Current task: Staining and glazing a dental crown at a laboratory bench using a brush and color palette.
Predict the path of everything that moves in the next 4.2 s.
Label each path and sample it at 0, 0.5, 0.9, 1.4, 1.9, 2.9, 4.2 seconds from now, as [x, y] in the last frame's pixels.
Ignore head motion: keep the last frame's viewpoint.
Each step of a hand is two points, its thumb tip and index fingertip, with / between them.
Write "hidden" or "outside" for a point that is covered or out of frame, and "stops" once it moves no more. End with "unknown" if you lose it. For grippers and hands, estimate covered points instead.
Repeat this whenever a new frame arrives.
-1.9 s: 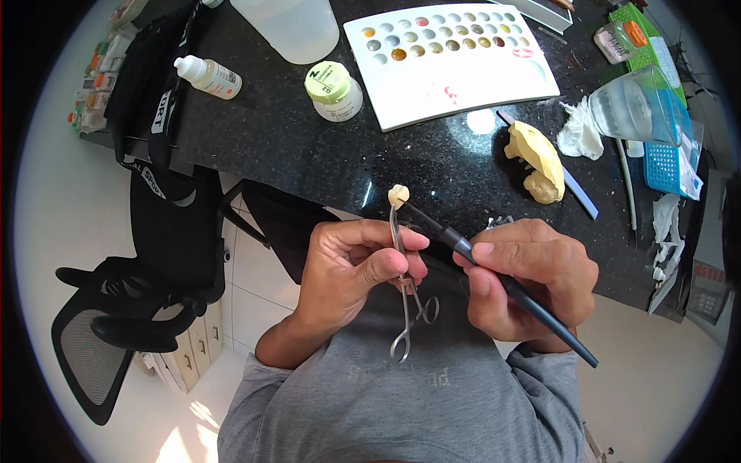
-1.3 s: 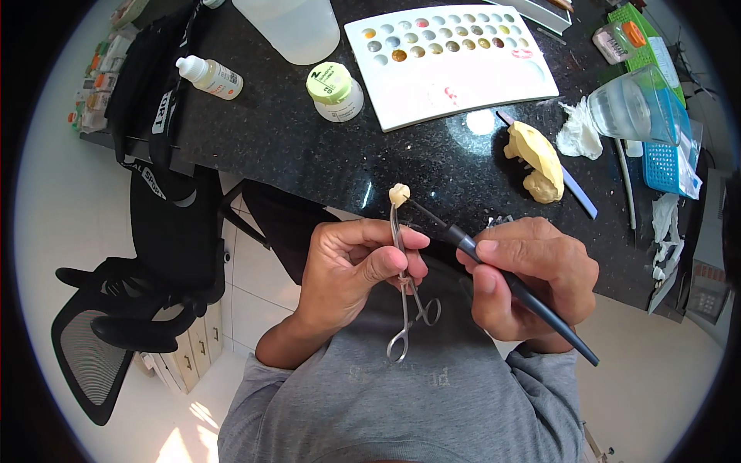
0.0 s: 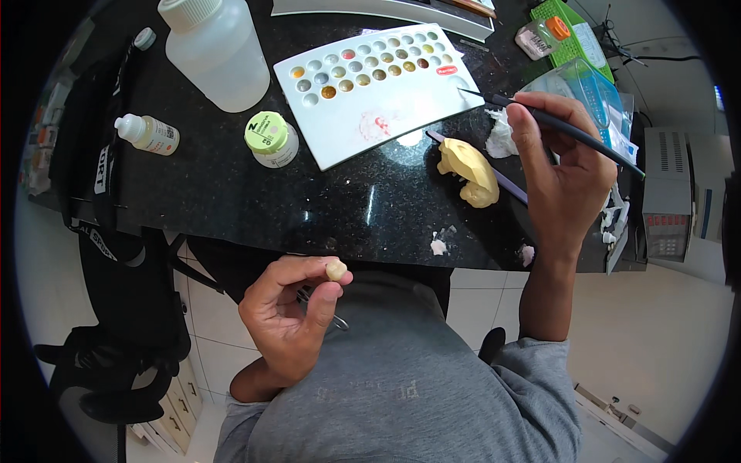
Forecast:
black fine-tipped brush: [553, 122] [564, 246] [432, 290] [425, 294] [432, 294] hidden [431, 302]
metal forceps with dental crown: [329, 289] [340, 264] stops
left hand: [336, 285]/[325, 261] [344, 279]/[347, 253] [341, 271]/[353, 252] [338, 272]/[348, 255] [345, 276]/[348, 257] stops
right hand: [513, 110]/[521, 97] [572, 298]/[593, 251] [418, 298]/[439, 281] [402, 301]/[420, 280] [421, 301]/[437, 278] unknown

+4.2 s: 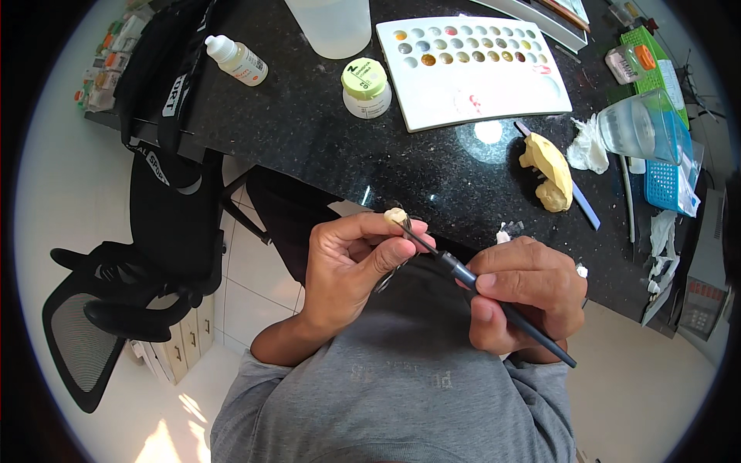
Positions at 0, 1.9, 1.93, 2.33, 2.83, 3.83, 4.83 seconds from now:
black fine-tipped brush: [486, 291] [536, 286] [534, 285] [532, 282] [529, 287] [534, 292] [500, 273]
right hand: [459, 292]/[482, 276] [535, 307]/[561, 274] [526, 297]/[550, 271] [512, 285]/[530, 267] [507, 286]/[525, 269] [507, 290]/[529, 276] [482, 292]/[505, 261]

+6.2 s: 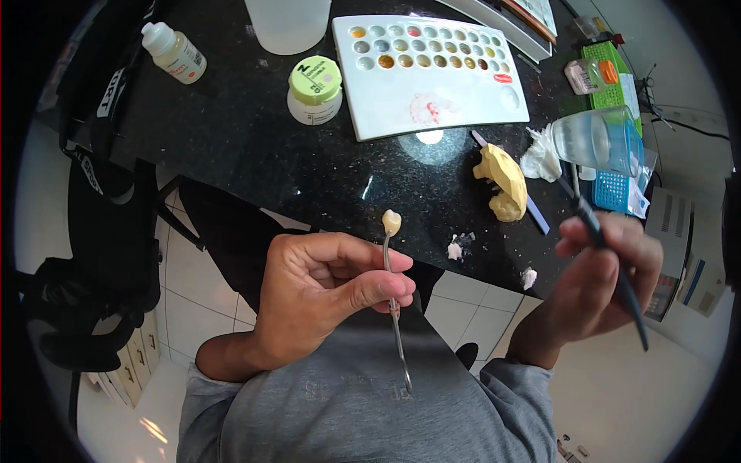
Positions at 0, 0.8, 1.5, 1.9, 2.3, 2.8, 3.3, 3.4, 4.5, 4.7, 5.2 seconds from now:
black fine-tipped brush: [602, 241] [489, 286] [612, 191] [589, 159] [609, 173] [476, 302] [470, 301] [471, 300] [470, 307] [462, 308] [462, 308]
metal forceps with dental crown: [393, 299] [389, 298] [336, 257] [342, 250] [352, 248] [356, 246] stops
left hand: [398, 281]/[403, 261] [399, 273]/[397, 263] [329, 264]/[336, 230] [326, 252]/[336, 223] [331, 246]/[333, 224] [324, 247]/[335, 220] stops
right hand: [588, 250]/[606, 222] [463, 294]/[488, 273] [591, 173]/[602, 157] [559, 139]/[566, 127] [597, 163]/[601, 146] [453, 308]/[478, 290] [444, 306]/[466, 290] [445, 305]/[467, 289] [445, 316]/[467, 296] [431, 307]/[457, 295] [434, 310]/[459, 300]

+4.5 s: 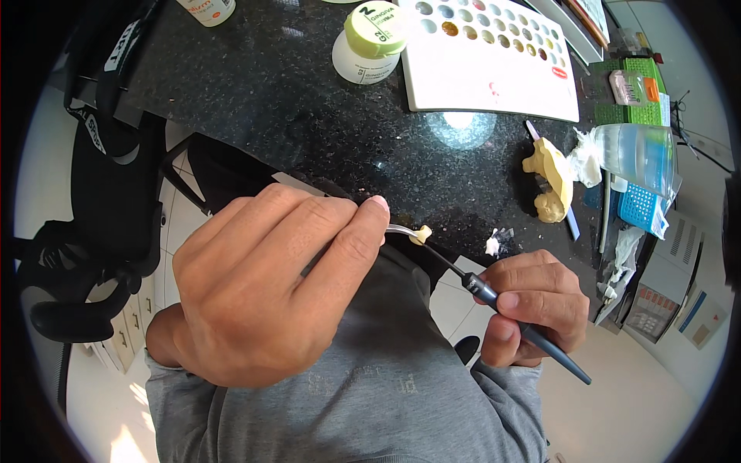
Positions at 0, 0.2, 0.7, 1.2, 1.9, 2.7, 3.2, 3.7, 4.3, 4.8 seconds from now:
black fine-tipped brush: [507, 310] [499, 311] [498, 311] [513, 309] [496, 288] [486, 292] [649, 271] [640, 174] [584, 302] [503, 306]
metal forceps with dental crown: [395, 228] [393, 228] [394, 227] [387, 217] [372, 270] [367, 273] [371, 278] [420, 284] stops
left hand: [358, 231]/[377, 199] [358, 231]/[377, 199] [354, 231]/[377, 198] [361, 227]/[375, 198] [364, 228]/[388, 235] [359, 227]/[385, 235] [366, 239]/[381, 245] [406, 254]/[418, 255] [412, 255]/[429, 247] [414, 248]/[421, 249]
right hand: [480, 317]/[506, 298] [464, 305]/[497, 297] [466, 308]/[499, 302] [481, 317]/[518, 304] [463, 294]/[502, 272] [444, 290]/[479, 268] [624, 270]/[656, 233] [611, 145]/[616, 131] [560, 314]/[600, 293] [469, 304]/[501, 294]

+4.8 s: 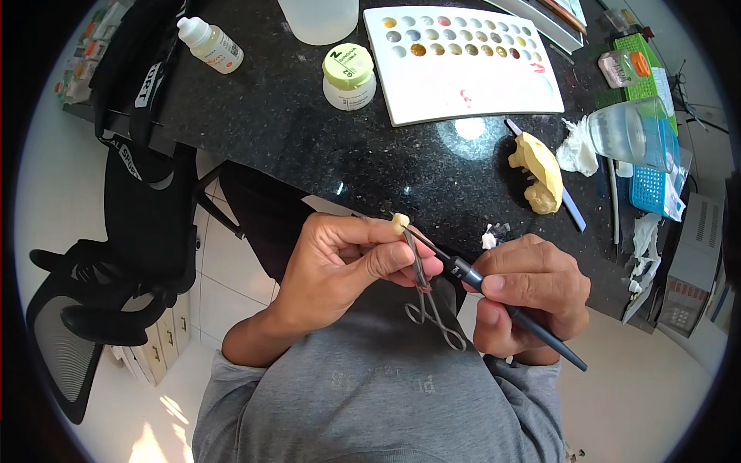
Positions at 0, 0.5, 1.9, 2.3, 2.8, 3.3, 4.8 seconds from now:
black fine-tipped brush: [496, 294] [493, 296] [520, 293] [518, 294] [640, 261] [627, 147] [519, 295]
metal forceps with dental crown: [421, 279] [420, 279] [402, 240] [400, 240] [403, 244] [398, 249] [404, 248]
left hand: [412, 246]/[423, 249] [412, 248]/[424, 249] [398, 249]/[404, 223] [396, 249]/[402, 223] [396, 253]/[401, 227] [400, 259]/[399, 232] [397, 255]/[398, 235]
right hand: [465, 295]/[490, 280] [463, 298]/[486, 281] [492, 297]/[520, 281] [488, 300]/[518, 283] [621, 256]/[638, 224] [595, 127]/[600, 115] [490, 296]/[517, 281]

